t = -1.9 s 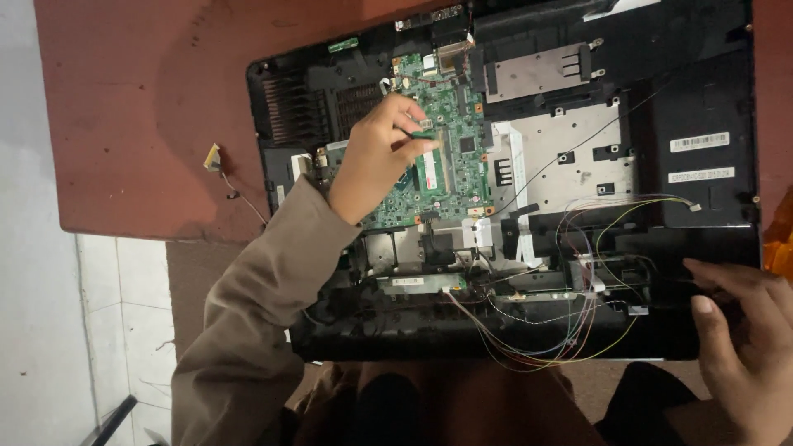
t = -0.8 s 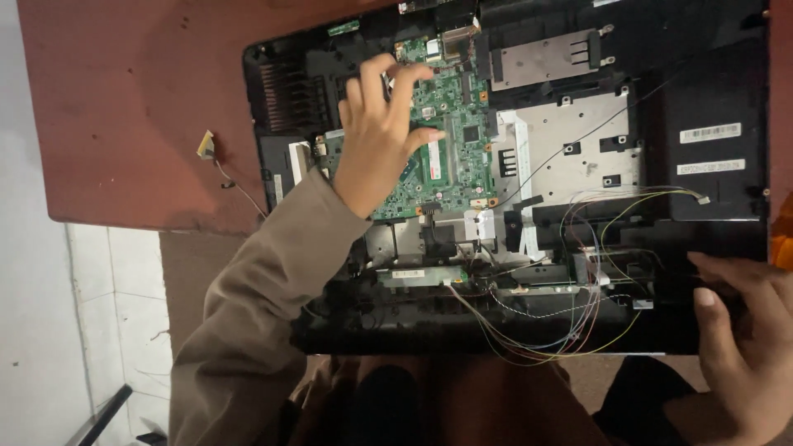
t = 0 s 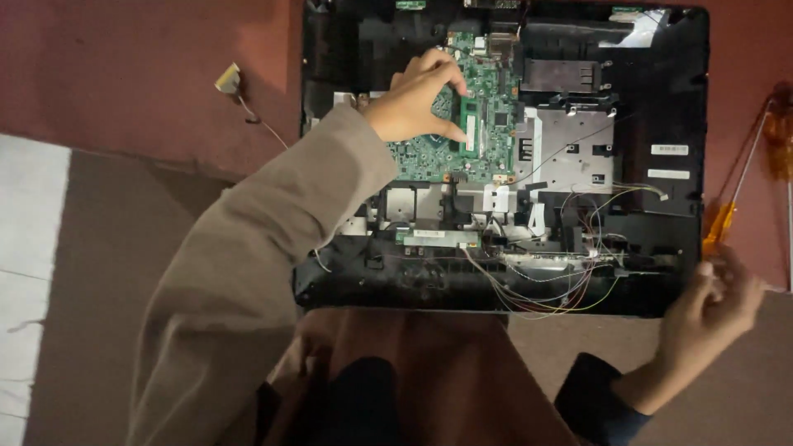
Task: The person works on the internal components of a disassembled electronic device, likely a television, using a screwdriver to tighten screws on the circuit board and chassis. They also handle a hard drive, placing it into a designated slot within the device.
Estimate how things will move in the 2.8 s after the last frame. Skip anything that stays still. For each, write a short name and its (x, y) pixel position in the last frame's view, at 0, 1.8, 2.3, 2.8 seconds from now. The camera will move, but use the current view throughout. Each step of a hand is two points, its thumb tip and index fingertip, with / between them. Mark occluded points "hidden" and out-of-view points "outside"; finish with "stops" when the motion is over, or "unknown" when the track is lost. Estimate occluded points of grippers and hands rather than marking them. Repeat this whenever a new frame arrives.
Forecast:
small wireless card with white label: hidden (279, 285) (235, 257) (292, 155)
left hand: (464, 139)/(461, 100) (280, 291)/(266, 288) (232, 259)/(231, 252) (283, 156)/(284, 146)

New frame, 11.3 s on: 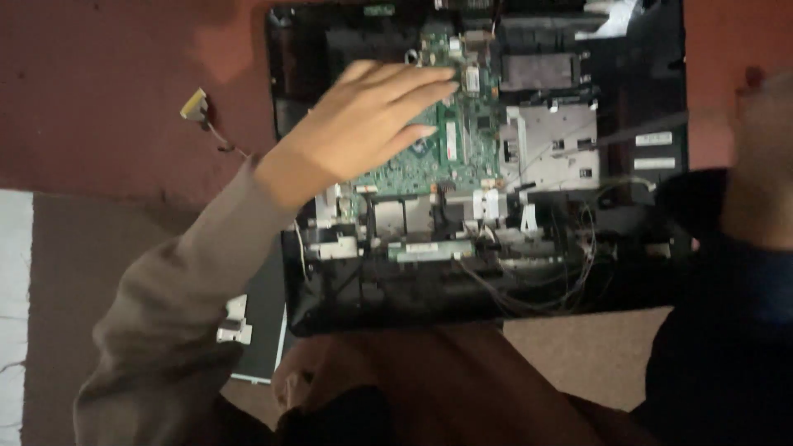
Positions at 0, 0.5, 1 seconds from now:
orange-handled screwdriver: hidden outside (559, 14)
left hand: (428, 131)/(452, 89) (445, 138)/(469, 77) (448, 139)/(470, 78)

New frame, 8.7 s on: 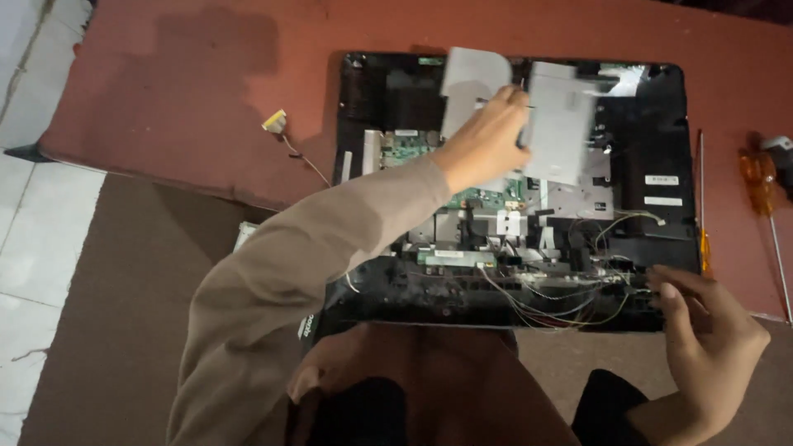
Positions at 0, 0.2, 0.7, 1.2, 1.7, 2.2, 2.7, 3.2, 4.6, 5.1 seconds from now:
orange-handled screwdriver: (703, 223) (703, 223) (703, 223) (703, 223) (703, 223) (703, 223) (703, 223) (703, 223) (703, 223) (670, 194)
grey metal shield plate: (520, 118) (479, 126) (463, 140) (461, 137) (463, 138) (462, 138) stops
left hand: (522, 158)/(528, 112) (488, 162)/(472, 104) (470, 154)/(455, 150) (456, 186)/(466, 154) (451, 181)/(457, 157) (453, 187)/(458, 159) (457, 189)/(456, 159) (443, 197)/(457, 153) (449, 182)/(452, 156) (427, 197)/(460, 153)
right hand: (667, 279)/(664, 269) (665, 287)/(665, 277) (654, 276)/(648, 265) (653, 271)/(650, 264) (692, 286)/(685, 277) (679, 278)/(678, 266) (695, 283)/(690, 271) (704, 277)/(736, 251) (690, 275)/(701, 262) unknown

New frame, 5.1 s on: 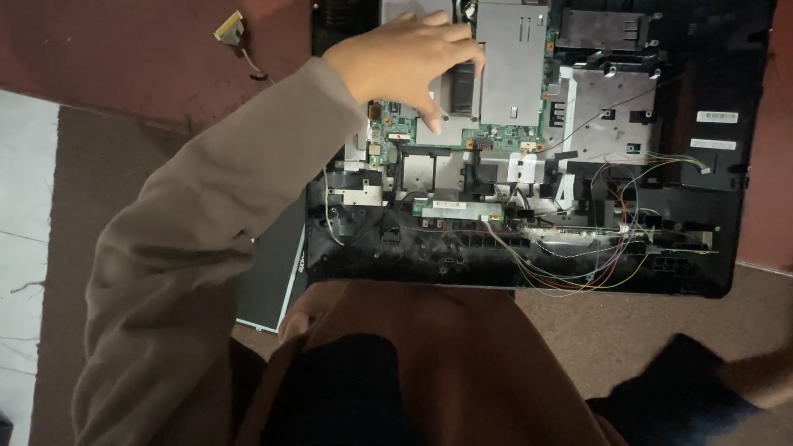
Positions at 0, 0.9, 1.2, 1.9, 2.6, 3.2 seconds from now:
orange-handled screwdriver: (731, 130) (648, 7) (613, 20) (612, 35) (608, 25) (563, 67)
left hand: (430, 135)/(473, 78) (438, 137)/(481, 79) (439, 138)/(482, 80) (438, 134)/(480, 79) (439, 133)/(481, 79) (441, 124)/(487, 70)

